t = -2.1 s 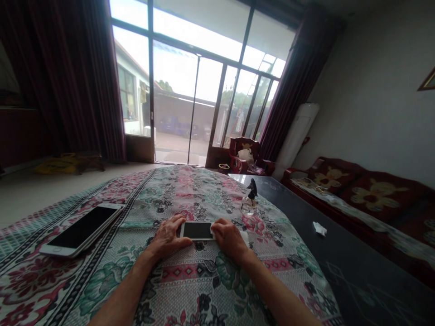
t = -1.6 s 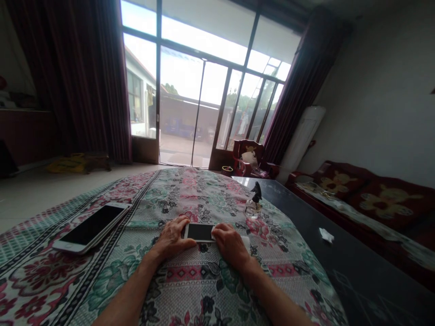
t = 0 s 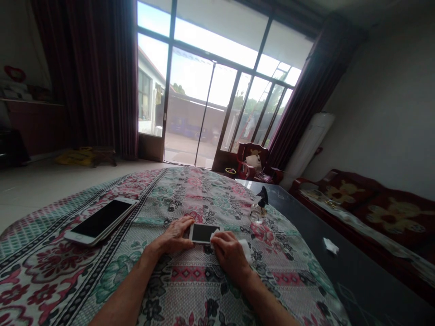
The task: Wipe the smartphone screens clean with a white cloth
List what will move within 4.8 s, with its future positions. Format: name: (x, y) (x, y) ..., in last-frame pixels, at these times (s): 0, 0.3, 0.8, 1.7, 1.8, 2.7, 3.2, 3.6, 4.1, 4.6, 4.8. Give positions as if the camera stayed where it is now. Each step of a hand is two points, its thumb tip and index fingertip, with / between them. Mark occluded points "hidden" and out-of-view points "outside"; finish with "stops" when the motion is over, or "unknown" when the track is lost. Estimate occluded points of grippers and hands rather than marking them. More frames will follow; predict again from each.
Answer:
white cloth: (243, 249) (236, 247) (250, 253) (242, 241) (243, 244) (242, 241) (247, 248) (243, 239) (247, 248) (236, 236) (235, 236)
right hand: (214, 243)/(209, 244) (208, 243)/(203, 245) (222, 238)/(218, 239) (218, 227)/(213, 228) (219, 230)/(214, 232) (219, 226)/(214, 229) (218, 241)/(216, 243) (219, 226)/(214, 229) (219, 241)/(215, 243) (212, 225)/(207, 229) (210, 226)/(206, 230)

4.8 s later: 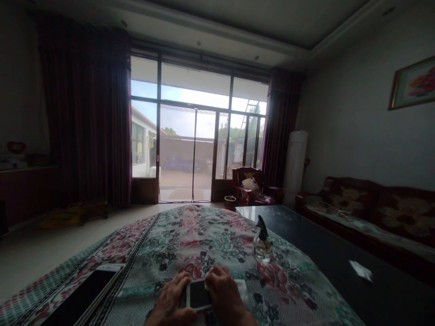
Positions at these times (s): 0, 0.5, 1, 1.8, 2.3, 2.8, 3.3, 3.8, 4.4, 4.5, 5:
white cloth: (241, 289) (245, 298) (234, 289) (230, 289) (230, 296) (227, 293) (228, 297) (231, 292) (226, 296) stops
left hand: (188, 315)/(193, 281) (188, 315)/(193, 283) (185, 315)/(192, 279) (184, 316)/(190, 281) (183, 315)/(193, 282) (182, 314)/(192, 281) (183, 315)/(195, 285) (183, 312)/(194, 283) (180, 305)/(191, 292) (180, 304)/(191, 291) (180, 300)/(189, 297)
right hand: (209, 280)/(205, 288) (209, 294)/(207, 302) (202, 280)/(198, 286) (196, 287)/(194, 292) (193, 300)/(191, 300) (190, 294)/(188, 297) (191, 302)/(189, 305) (198, 284)/(194, 291) (190, 296)/(188, 300) (188, 291)/(186, 294) (189, 293)/(186, 298)

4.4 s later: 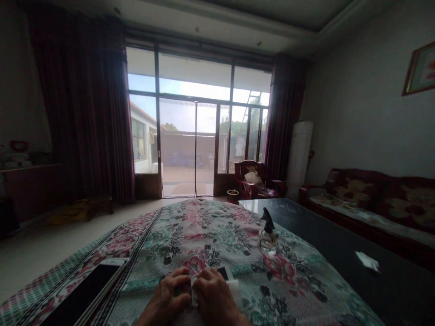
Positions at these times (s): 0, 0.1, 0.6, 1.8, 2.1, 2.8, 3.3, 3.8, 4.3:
small white smartphone: (210, 282) (210, 281) (209, 281) (207, 285) (206, 287) (203, 288) (207, 286) (203, 289) (207, 287)
white cloth: (232, 289) (231, 286) (230, 287) (250, 290) (256, 289) (245, 286) (257, 287) (245, 290) (257, 289)
left hand: (186, 298)/(196, 285) (185, 297)/(196, 284) (185, 293)/(195, 290) (195, 302)/(196, 277) (191, 305)/(192, 278) (194, 304)/(193, 279) stops
right hand: (195, 290)/(193, 293) (193, 284)/(191, 287) (194, 286)/(191, 291) (216, 277)/(213, 282) (223, 272)/(219, 275) (211, 275)/(208, 279) (224, 267)/(219, 270) (210, 283)/(208, 287) (224, 272)/(219, 274)

